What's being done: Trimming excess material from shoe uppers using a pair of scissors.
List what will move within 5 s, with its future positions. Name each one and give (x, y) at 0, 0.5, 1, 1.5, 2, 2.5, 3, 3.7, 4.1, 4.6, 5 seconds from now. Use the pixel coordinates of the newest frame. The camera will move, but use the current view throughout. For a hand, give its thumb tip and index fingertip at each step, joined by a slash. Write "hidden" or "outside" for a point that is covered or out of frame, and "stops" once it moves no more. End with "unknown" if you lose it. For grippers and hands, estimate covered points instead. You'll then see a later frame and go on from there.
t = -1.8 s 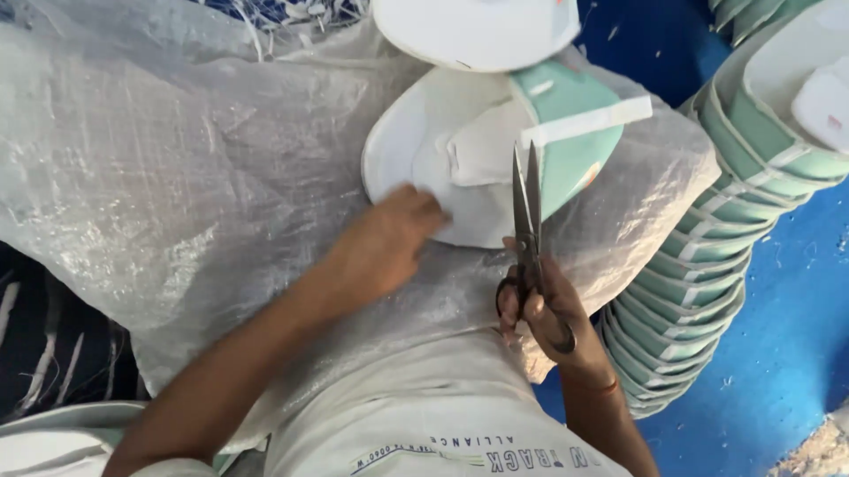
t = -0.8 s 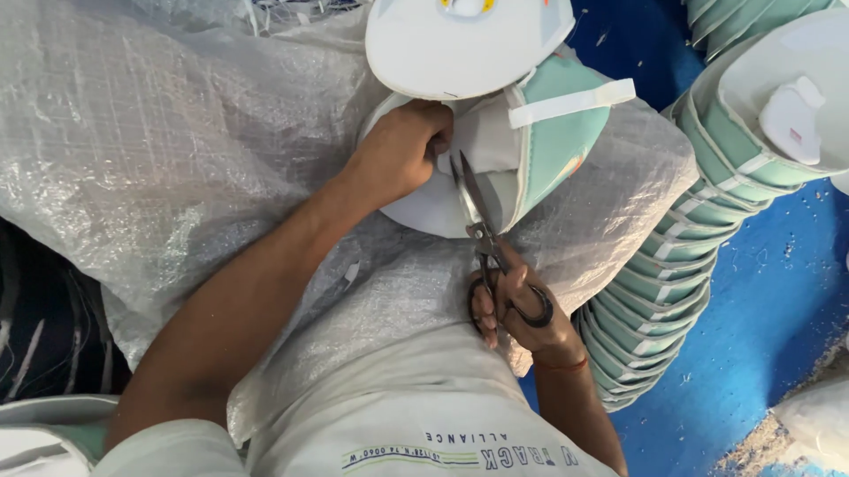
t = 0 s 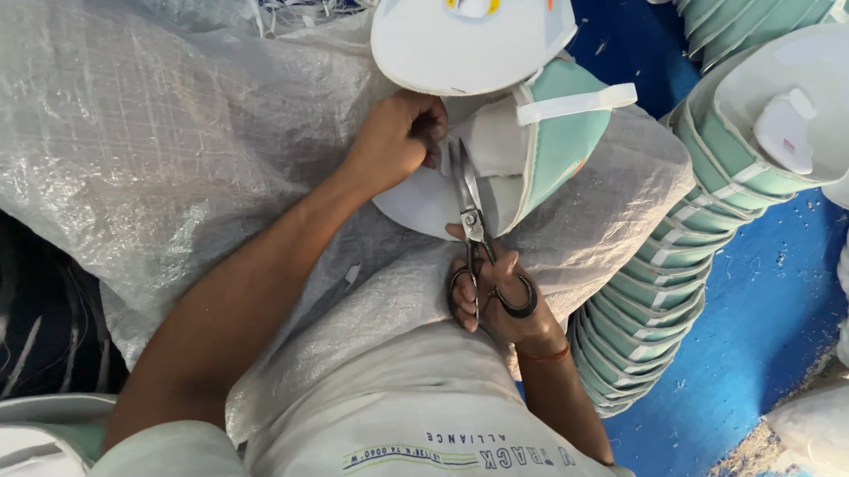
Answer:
large metal scissors: (472, 223) (474, 228) (492, 235) (531, 254) (505, 252) (512, 247) (517, 244) (501, 206) (505, 216) (481, 222) (489, 215)
mint and white shoe upper: (491, 146) (490, 145) (483, 144) (490, 142) (489, 153) (489, 151) (488, 149) (490, 156) (499, 154) (496, 156) (503, 160)
left hand: (425, 137)/(438, 133) (419, 142)/(435, 133) (414, 109)/(428, 75) (510, 186)/(518, 172) (490, 155)/(495, 150) (491, 169)/(499, 157) (494, 166)/(496, 159) (495, 107)/(486, 103) (498, 114)/(505, 109) (482, 104)/(482, 105) (477, 113)/(482, 99)
right hand: (519, 255)/(450, 227) (520, 255)/(451, 238) (489, 279)/(457, 245) (517, 298)/(513, 237) (536, 310)/(488, 244) (542, 302)/(493, 250) (507, 297)/(496, 259) (510, 241)/(481, 193) (513, 262)/(494, 200) (500, 271)/(465, 218) (502, 250)/(471, 225)

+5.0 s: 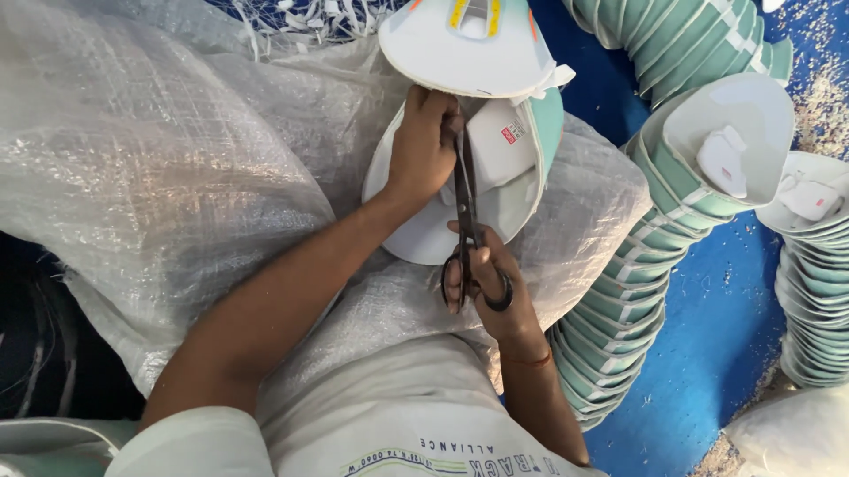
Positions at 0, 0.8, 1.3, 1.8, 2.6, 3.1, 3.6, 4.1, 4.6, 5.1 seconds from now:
large metal scissors: (466, 215) (515, 214) (669, 243) (620, 109) (623, 129) (644, 127) (583, 152) (590, 149) (578, 135) (452, 163)
mint and white shoe upper: (475, 166) (461, 154) (475, 151) (487, 92) (506, 136) (511, 148) (475, 146) (460, 142) (440, 143) (322, 260)
left hand: (448, 123)/(452, 110) (370, 139)/(392, 93) (414, 115)/(425, 78) (384, 116)/(401, 36) (415, 69)/(426, 35) outside (420, 82)/(413, 74) outside outside (305, 43)/outside
right hand: (480, 245)/(450, 226) (491, 260)/(491, 221) (592, 315)/(605, 239) (566, 199)/(605, 126) (544, 207)/(540, 108) (566, 217)/(549, 106) (517, 222)/(524, 144) (522, 215)/(537, 130) (514, 210)/(514, 127) (446, 282)/(400, 212)

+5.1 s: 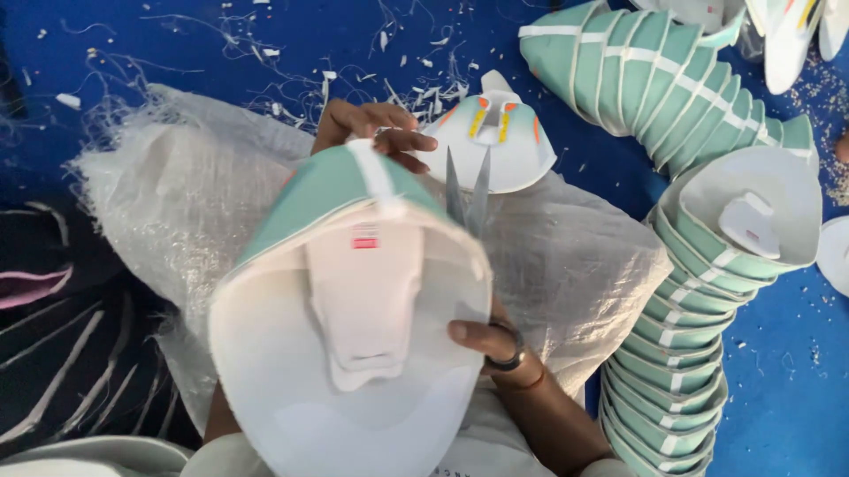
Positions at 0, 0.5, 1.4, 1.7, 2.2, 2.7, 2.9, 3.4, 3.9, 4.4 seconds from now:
large metal scissors: (470, 232) (464, 358) (437, 339) (451, 338) (448, 335) (447, 321) (445, 333) (485, 307) (466, 306) (460, 336)
mint and white shoe upper: (356, 305) (225, 264) (244, 261) (240, 258) (246, 257) (250, 237) (244, 238) (253, 251) (264, 281) (227, 232)
left hand: (348, 153)/(376, 120) (314, 139)/(313, 89) (349, 151)/(359, 99) (344, 141)/(360, 93) (361, 168)/(373, 101) (384, 189)/(412, 129) (383, 171)/(415, 137) (396, 186)/(418, 129) (399, 234)/(402, 224) (398, 193)/(425, 176)
right hand: (462, 333)/(428, 272) (544, 394)/(429, 377) (475, 384)/(416, 364) (522, 335)/(432, 385) (513, 339)/(441, 373) (481, 369)/(436, 353) (508, 356)/(423, 375) (513, 363)/(460, 339) (530, 331)/(446, 351) (512, 379)/(435, 369)

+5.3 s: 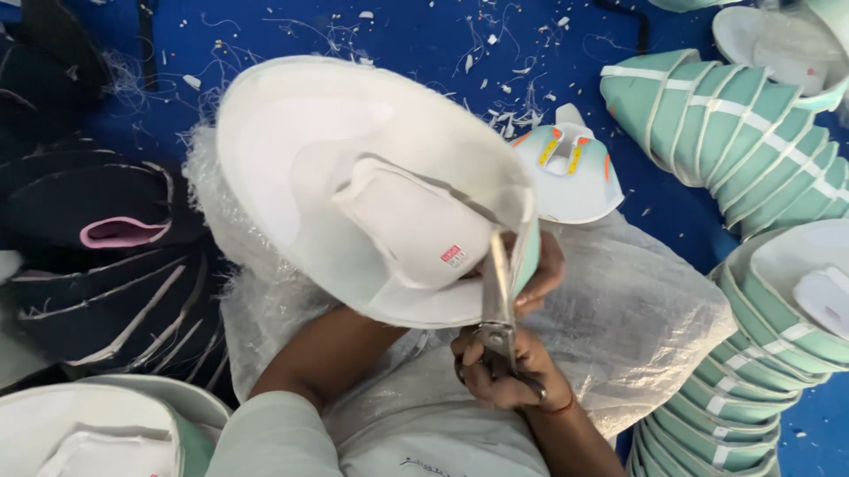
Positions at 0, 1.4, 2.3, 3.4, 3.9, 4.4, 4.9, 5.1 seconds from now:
large metal scissors: (497, 334) (632, 251) (745, 289) (524, 275) (647, 249) (682, 248) (686, 268) (598, 276)
mint and white shoe upper: (385, 199) (486, 252) (532, 286) (519, 168) (582, 182) (608, 165) (604, 169) (561, 205)
left hand: (444, 224)/(487, 247) (418, 174)/(417, 152) (537, 280)/(536, 259) (486, 170)/(479, 172) (542, 224)/(547, 213) unknown
right hand: (497, 398)/(467, 358) (605, 318)/(586, 269) (657, 263)/(711, 257) (515, 306)/(493, 287) (589, 281)/(611, 226) (622, 279)/(639, 227) (624, 303)/(643, 240) (540, 302)/(574, 251)

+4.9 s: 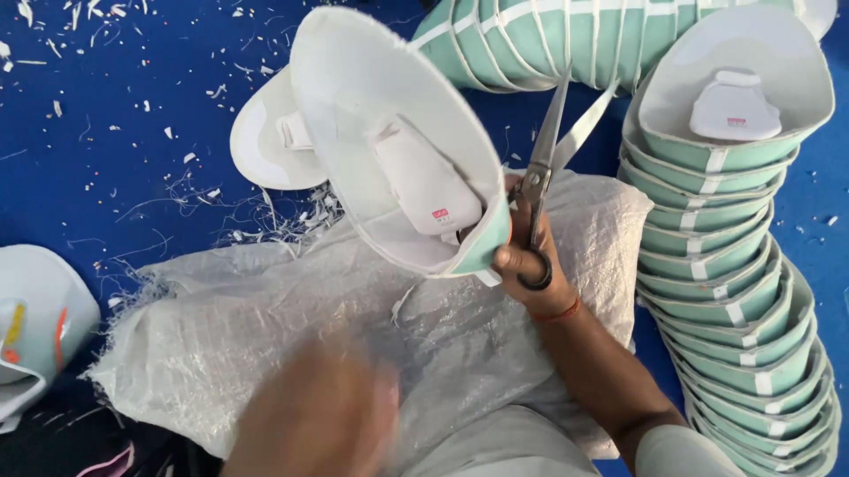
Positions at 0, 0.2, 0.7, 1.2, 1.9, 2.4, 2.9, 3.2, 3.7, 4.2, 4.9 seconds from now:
large metal scissors: (536, 180) (487, 232) (520, 178) (527, 193) (514, 193) (471, 202) (478, 198) (461, 196) (508, 191) (459, 242) (463, 245)
mint and white shoe upper: (405, 152) (391, 210) (394, 200) (423, 207) (360, 221) (327, 220) (319, 215) (317, 214) (403, 226) (393, 302) (404, 302)
left hand: outside/(334, 442) (440, 262)/(401, 213) (289, 237)/(312, 258) (306, 223)/(324, 253) (260, 224)/(266, 236) (225, 226)/(233, 237) (228, 228)/(233, 238) (218, 228)/(228, 239) (320, 210)/(312, 199) (324, 234)/(330, 228) (322, 212)/(320, 212)
right hand: (501, 251)/(493, 178) (454, 290)/(456, 224) (500, 233)/(497, 185) (489, 252)/(485, 181) (459, 249)/(469, 190) (446, 236)/(475, 191) (455, 225)/(484, 197) (443, 237)/(464, 216) (465, 254)/(458, 201) (451, 304)/(442, 263) (454, 303)/(442, 260)

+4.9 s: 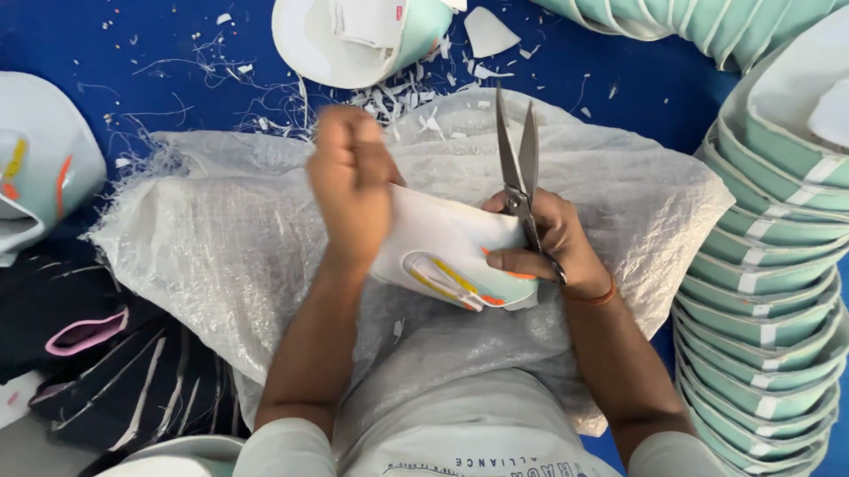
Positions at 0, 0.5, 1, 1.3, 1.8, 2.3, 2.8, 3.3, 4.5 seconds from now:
large metal scissors: (519, 201) (618, 143) (520, 145) (523, 143) (536, 153) (521, 144) (595, 145) (619, 157) (564, 223)
mint and white shoe upper: (444, 249) (512, 116) (756, 100) outside outside outside stops
mint and white shoe upper: (358, 29) (358, 29) (358, 29) (358, 29) (358, 29) (358, 29) (371, 43) (428, 5) (482, 162)
left hand: (375, 132)/(372, 131) (506, 253)/(508, 178) unknown
right hand: (494, 262)/(491, 214) (625, 143)/(584, 122) (488, 169)/(492, 157) (486, 177)/(489, 168) (493, 178)/(498, 168) (479, 182)/(497, 161) (556, 175)/(560, 144) (573, 175)/(591, 139) (502, 250)/(534, 194)

